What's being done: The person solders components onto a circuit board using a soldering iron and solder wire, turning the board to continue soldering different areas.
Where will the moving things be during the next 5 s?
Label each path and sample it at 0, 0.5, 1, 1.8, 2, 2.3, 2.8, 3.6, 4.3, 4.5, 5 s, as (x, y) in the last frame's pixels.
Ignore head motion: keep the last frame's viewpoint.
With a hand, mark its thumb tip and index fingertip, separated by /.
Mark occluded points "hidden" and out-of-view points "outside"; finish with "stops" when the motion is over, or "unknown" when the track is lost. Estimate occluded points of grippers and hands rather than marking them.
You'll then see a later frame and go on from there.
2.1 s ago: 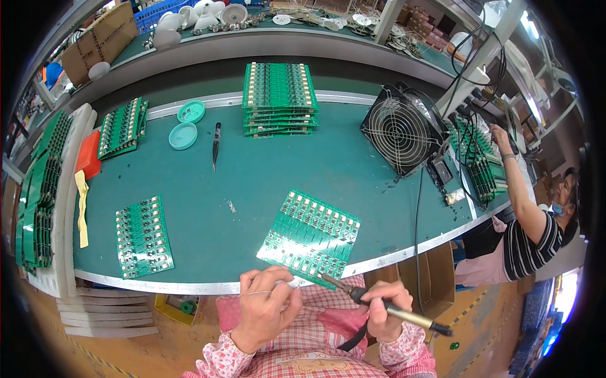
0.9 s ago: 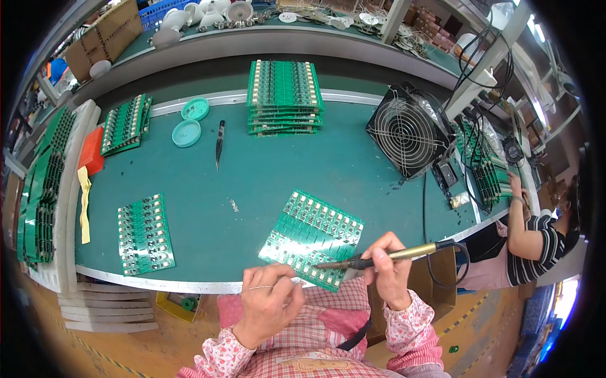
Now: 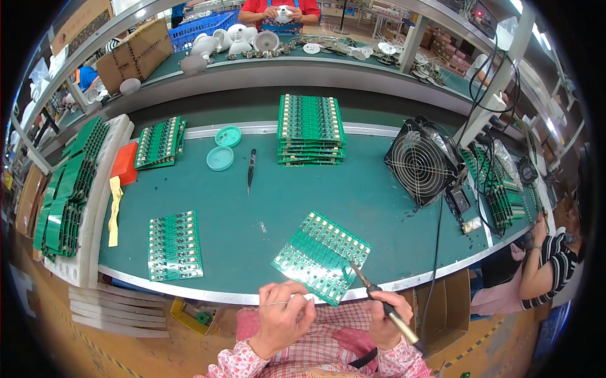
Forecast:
soldering iron: (386, 307) (371, 329) (353, 340) (393, 298) (389, 285) (387, 283) (390, 286) (490, 231) (377, 315) (366, 318) (384, 331)
thin solder wire: (283, 302) (287, 304) (290, 304) (285, 299) (286, 299) (287, 300) (286, 299) (278, 297) (324, 328) (308, 328) (292, 314)
left hand: (310, 303)/(304, 307) (312, 304)/(306, 308) (313, 303)/(308, 307) (308, 302)/(305, 303) (309, 302)/(306, 303) (310, 302)/(307, 302) (309, 303)/(307, 302) (305, 302)/(301, 303) (343, 329)/(346, 326) (328, 330)/(324, 328) (315, 312)/(310, 317)
right hand: (367, 302)/(374, 294) (353, 324)/(359, 318) (340, 329)/(341, 322) (383, 291)/(379, 294) (384, 277)/(379, 282) (376, 276)/(372, 281) (382, 278)/(377, 284) (489, 222)/(485, 218) (365, 319)/(367, 311) (351, 328)/(353, 322) (365, 327)/(371, 320)

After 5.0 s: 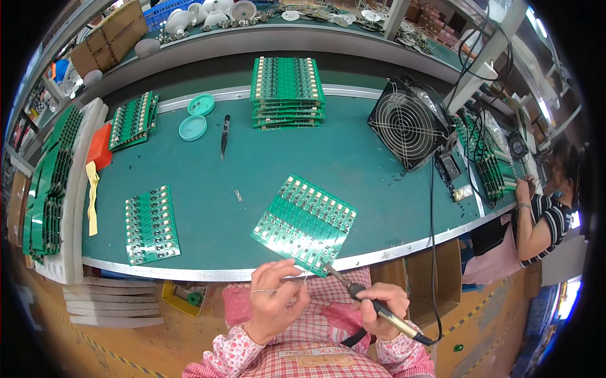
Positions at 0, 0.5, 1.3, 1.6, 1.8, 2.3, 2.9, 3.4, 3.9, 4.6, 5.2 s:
soldering iron: (376, 305) (362, 311) (345, 323) (342, 325) (364, 316) (386, 260) (380, 239) (381, 246) (401, 271) (368, 310) (343, 320)
thin solder wire: (277, 289) (280, 289) (282, 288) (281, 289) (279, 287) (273, 277) (274, 277) (274, 275) (277, 283) (282, 283) (283, 282)
right hand: (356, 301)/(362, 293) (346, 305)/(350, 298) (334, 315)/(333, 308) (340, 315)/(333, 312) (347, 310)/(349, 305) (381, 250)/(376, 256) (372, 228)/(370, 239) (365, 240)/(365, 247) (397, 264)/(393, 266) (352, 305)/(357, 300) (336, 314)/(335, 309)

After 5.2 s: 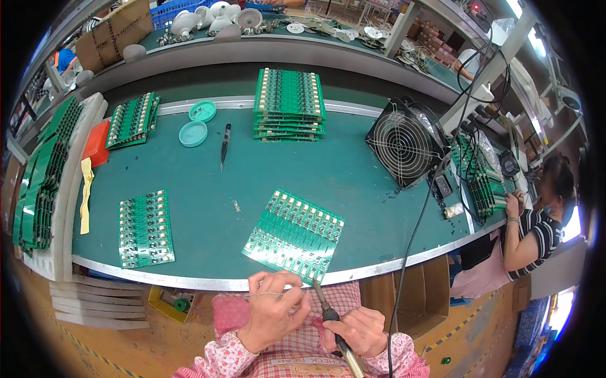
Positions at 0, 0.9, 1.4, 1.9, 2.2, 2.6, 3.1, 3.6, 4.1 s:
soldering iron: (336, 331) (326, 292) (375, 287) (370, 282) (370, 278) (373, 277) (370, 323) (353, 331) (332, 342)
thin solder wire: (276, 293) (263, 291) (257, 291) (260, 291) (260, 291) (261, 291) (267, 295) stops
left hand: (304, 297)/(297, 301) (291, 295)/(286, 299) (287, 298)/(281, 302) (289, 298)/(283, 303) (291, 297)/(284, 302) (291, 297)/(284, 302) (297, 302)/(289, 307) stops
right hand: (329, 325)/(328, 321) (316, 295)/(319, 281) (372, 280)/(362, 282) (366, 274)/(358, 278) (366, 270)/(358, 276) (370, 269)/(363, 275) (360, 318)/(359, 313) (338, 328)/(341, 324) (323, 338)/(321, 334)

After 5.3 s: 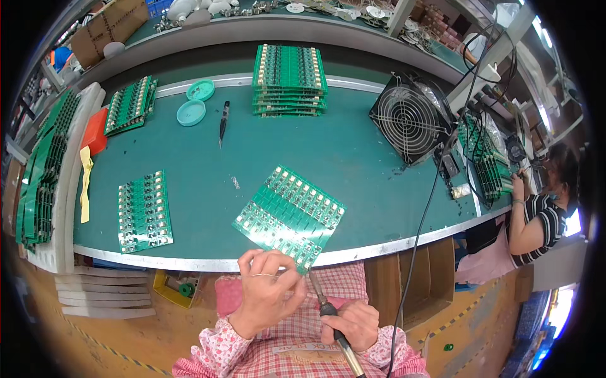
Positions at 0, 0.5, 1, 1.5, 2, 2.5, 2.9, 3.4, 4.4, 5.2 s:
soldering iron: (334, 324) (450, 237) (465, 210) (356, 294) (363, 316) (360, 316) (345, 325) (354, 322) (379, 286) (378, 297)
thin solder wire: (268, 275) (263, 272) (270, 279) (284, 302) (266, 284) (266, 284) (266, 283) (266, 282) (265, 276) (262, 277)
left hand: (298, 282)/(293, 283) (295, 276)/(286, 281) (298, 282)/(297, 281) (312, 307)/(304, 306) (296, 287)/(288, 293) unknown
right hand: (322, 322)/(323, 315) (447, 227)/(442, 226) (458, 195)/(456, 192) (345, 303)/(340, 294) (346, 312)/(351, 306) (341, 312)/(346, 306) (331, 317)/(332, 310) (337, 316)/(339, 311) (370, 281)/(365, 280) (366, 292)/(364, 288)

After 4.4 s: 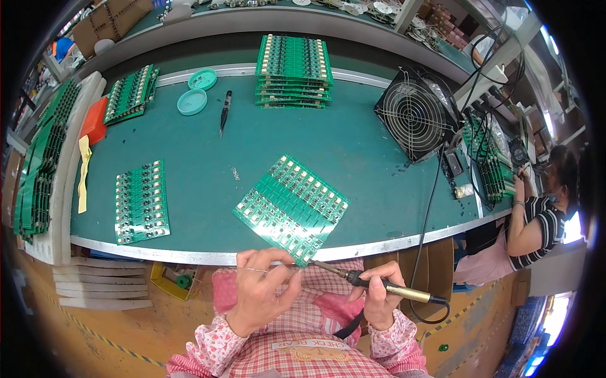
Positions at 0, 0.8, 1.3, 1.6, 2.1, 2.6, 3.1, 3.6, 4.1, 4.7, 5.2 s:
green circuit board panel: (291, 210) (291, 210) (294, 212) (300, 203) (309, 209) (314, 154) (315, 188) (316, 190) (315, 187) (313, 182) (317, 182)
soldering iron: (379, 283) (378, 295) (357, 218) (374, 210) (389, 200) (380, 197) (378, 203) (377, 205) (377, 209) (378, 209) (382, 208)
thin solder wire: (262, 270) (260, 271) (252, 270) (247, 265) (232, 181) (235, 181) stops
left hand: (296, 277)/(290, 280) (292, 276)/(286, 282) (296, 272)/(276, 276) (292, 272)/(272, 269) (243, 176)/(254, 179) (257, 184)/(266, 179) (252, 196)/(264, 188) (254, 201)/(262, 193) (257, 200)/(264, 191) (256, 199)/(263, 189) (261, 198)/(267, 191)
right hand: (370, 279)/(365, 278) (366, 290)/(364, 285) (350, 219)/(350, 201) (350, 211)/(361, 196) (369, 197)/(376, 183) (367, 192)/(370, 177) (351, 205)/(367, 185) (351, 207)/(369, 193) (354, 207)/(369, 194) (356, 208)/(371, 196) (360, 206)/(374, 196)

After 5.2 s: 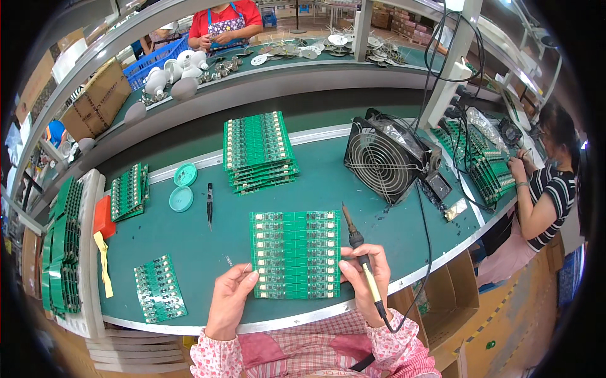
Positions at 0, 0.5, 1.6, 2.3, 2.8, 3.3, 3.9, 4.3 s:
green circuit board panel: (295, 254) (295, 253) (293, 253) (293, 252) (296, 251) (251, 152) (257, 138) (252, 132)
soldering iron: (364, 261) (364, 257) (363, 253) (361, 253) (362, 253) (357, 260) (352, 265) (359, 248)
left hand: (254, 274)/(259, 267) (255, 270)/(261, 263) (262, 269)/(271, 260) (263, 272)/(272, 265) (263, 273)/(272, 267) (213, 181)/(222, 179) (220, 156)/(214, 151) (145, 226)/(146, 246)
right hand: (342, 264)/(354, 252) (342, 262)/(353, 247) (345, 257)/(354, 242) (344, 256)/(352, 243) (343, 257)/(353, 244) (339, 263)/(345, 251) (334, 267)/(338, 255) (346, 253)/(346, 243)

